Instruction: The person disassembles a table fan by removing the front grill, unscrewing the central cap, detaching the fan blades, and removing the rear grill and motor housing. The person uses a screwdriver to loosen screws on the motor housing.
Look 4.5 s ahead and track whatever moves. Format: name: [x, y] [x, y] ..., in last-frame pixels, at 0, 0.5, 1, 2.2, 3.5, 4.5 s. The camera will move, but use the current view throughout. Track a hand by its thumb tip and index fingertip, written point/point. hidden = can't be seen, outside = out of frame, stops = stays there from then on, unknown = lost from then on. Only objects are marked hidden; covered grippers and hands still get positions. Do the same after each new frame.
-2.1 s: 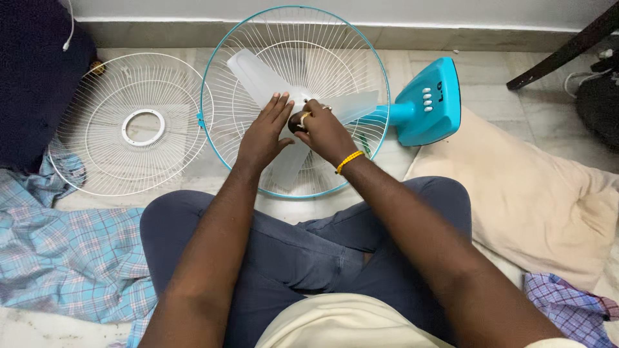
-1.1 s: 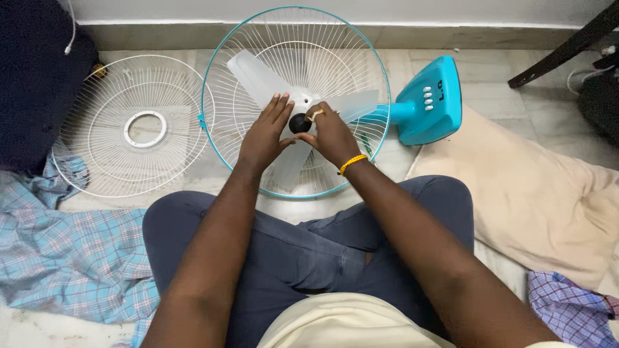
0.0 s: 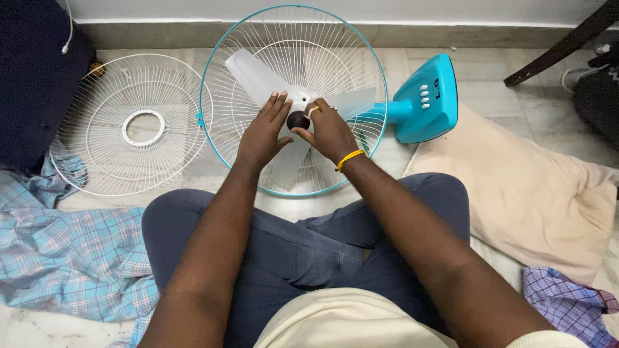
black fan blade cap: [298, 121] [298, 122] [299, 122] [311, 96] [206, 132] [166, 143]
left hand: [291, 144]/[291, 100] [290, 144]/[292, 101] [291, 145]/[292, 102] [297, 116]/[287, 86] [195, 129]/[196, 132] [158, 144]/[156, 147]
right hand: [295, 133]/[306, 116] [299, 137]/[298, 102] [300, 139]/[306, 111] [312, 108]/[323, 88] [219, 148]/[217, 123] [203, 163]/[191, 154]

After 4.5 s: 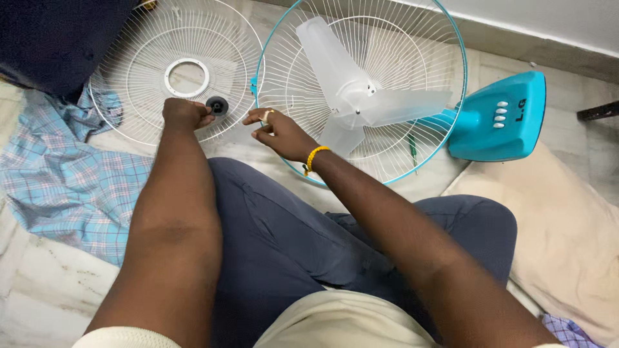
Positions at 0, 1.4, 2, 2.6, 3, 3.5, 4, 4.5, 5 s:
black fan blade cap: [217, 106] [215, 120] stops
left hand: [208, 105]/[206, 109] [312, 72]/[299, 74] [349, 117]/[342, 107] [352, 117]/[346, 116] [353, 116]/[347, 116] [352, 116]/[347, 116] [351, 119]/[349, 119] [347, 116]/[350, 118] [345, 117]/[349, 123]
right hand: [255, 135]/[245, 124] [371, 85]/[364, 82] [401, 123]/[395, 123] [360, 116]/[365, 113] [360, 116]/[367, 109] [361, 115]/[363, 110] [362, 117]/[368, 111] [364, 126]/[367, 117] [366, 132]/[368, 123]

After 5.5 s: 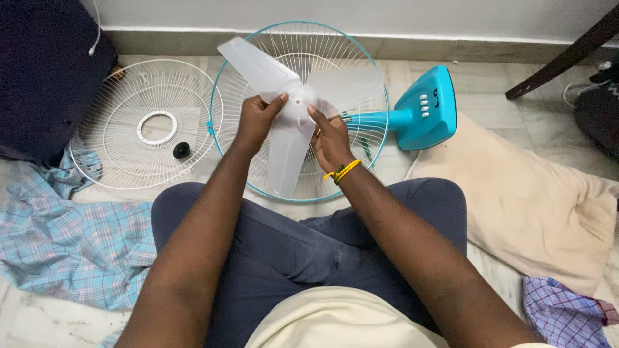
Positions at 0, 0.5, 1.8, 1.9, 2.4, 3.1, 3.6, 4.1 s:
translucent three-blade fan propeller: [298, 102] [281, 73] [316, 95] [308, 101] [268, 83] [177, 97] [149, 116] [151, 128]
left hand: [285, 97]/[289, 102] [267, 94]/[245, 104] [288, 140]/[289, 132] [289, 143]/[281, 117] [264, 141]/[234, 96] [179, 147]/[143, 123] [151, 154]/[122, 140] [150, 155]/[132, 143]
right hand: [311, 110]/[310, 106] [323, 76]/[317, 64] [395, 105]/[388, 98] [391, 103]/[385, 100] [344, 89]/[345, 83] [239, 103]/[245, 74] [193, 117]/[196, 89] [186, 140]/[183, 113]

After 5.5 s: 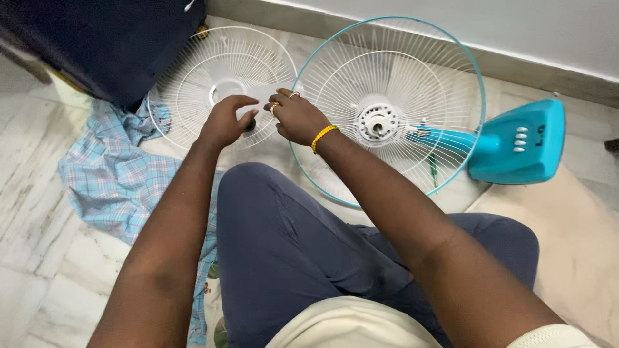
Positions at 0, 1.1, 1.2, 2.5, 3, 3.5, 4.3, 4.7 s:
left hand: [256, 114]/[254, 104] [366, 139]/[377, 110] [366, 138]/[377, 109] [370, 131]/[369, 116] [371, 136]/[367, 119] [368, 131]/[384, 99] [370, 136]/[372, 112] [371, 135]/[367, 117]
right hand: [284, 126]/[268, 108] [389, 136]/[390, 113] [384, 137]/[388, 108] [386, 132]/[387, 113] [385, 120]/[382, 114] [394, 129]/[389, 112] [393, 122]/[381, 113] [387, 127]/[387, 107]

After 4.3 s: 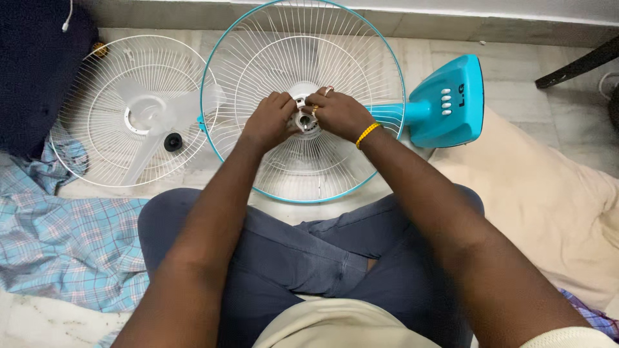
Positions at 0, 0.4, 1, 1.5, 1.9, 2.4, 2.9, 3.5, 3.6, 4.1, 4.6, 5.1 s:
left hand: [300, 134]/[295, 110] [301, 134]/[293, 116] [303, 130]/[294, 121] [298, 130]/[299, 109] [301, 130]/[302, 105] [305, 129]/[293, 109] [301, 127]/[291, 107] [301, 131]/[295, 100] [301, 130]/[294, 100] [295, 114]/[292, 105] [304, 131]/[292, 107] [303, 128]/[292, 102]
right hand: [317, 118]/[303, 110] [313, 124]/[308, 104] [317, 127]/[306, 107] [319, 131]/[310, 102] [322, 113]/[308, 105] [318, 120]/[300, 106] [316, 126]/[308, 111] [320, 113]/[296, 107] [316, 112]/[299, 110] [307, 132]/[313, 101] [317, 109]/[302, 100] [318, 105]/[295, 97]

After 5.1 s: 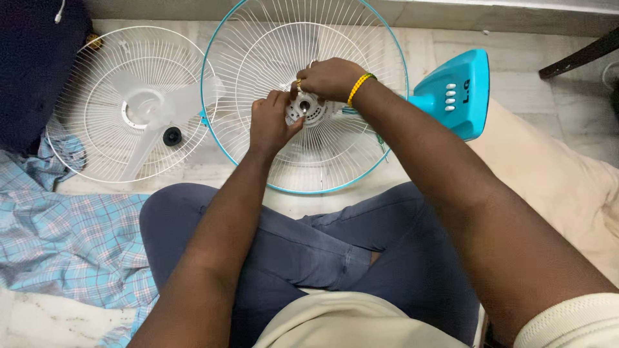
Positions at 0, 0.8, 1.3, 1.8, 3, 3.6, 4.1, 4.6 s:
left hand: [303, 122]/[292, 95] [297, 139]/[291, 67] [302, 133]/[292, 65] [304, 125]/[295, 68] [309, 116]/[303, 85] [310, 125]/[291, 77] [308, 129]/[293, 73] [312, 130]/[294, 75]
right hand: [318, 98]/[295, 90] [315, 113]/[296, 99] [303, 113]/[309, 86] [315, 108]/[309, 86] [318, 117]/[323, 91] [313, 118]/[319, 93] [305, 121]/[322, 101] [316, 113]/[307, 95]

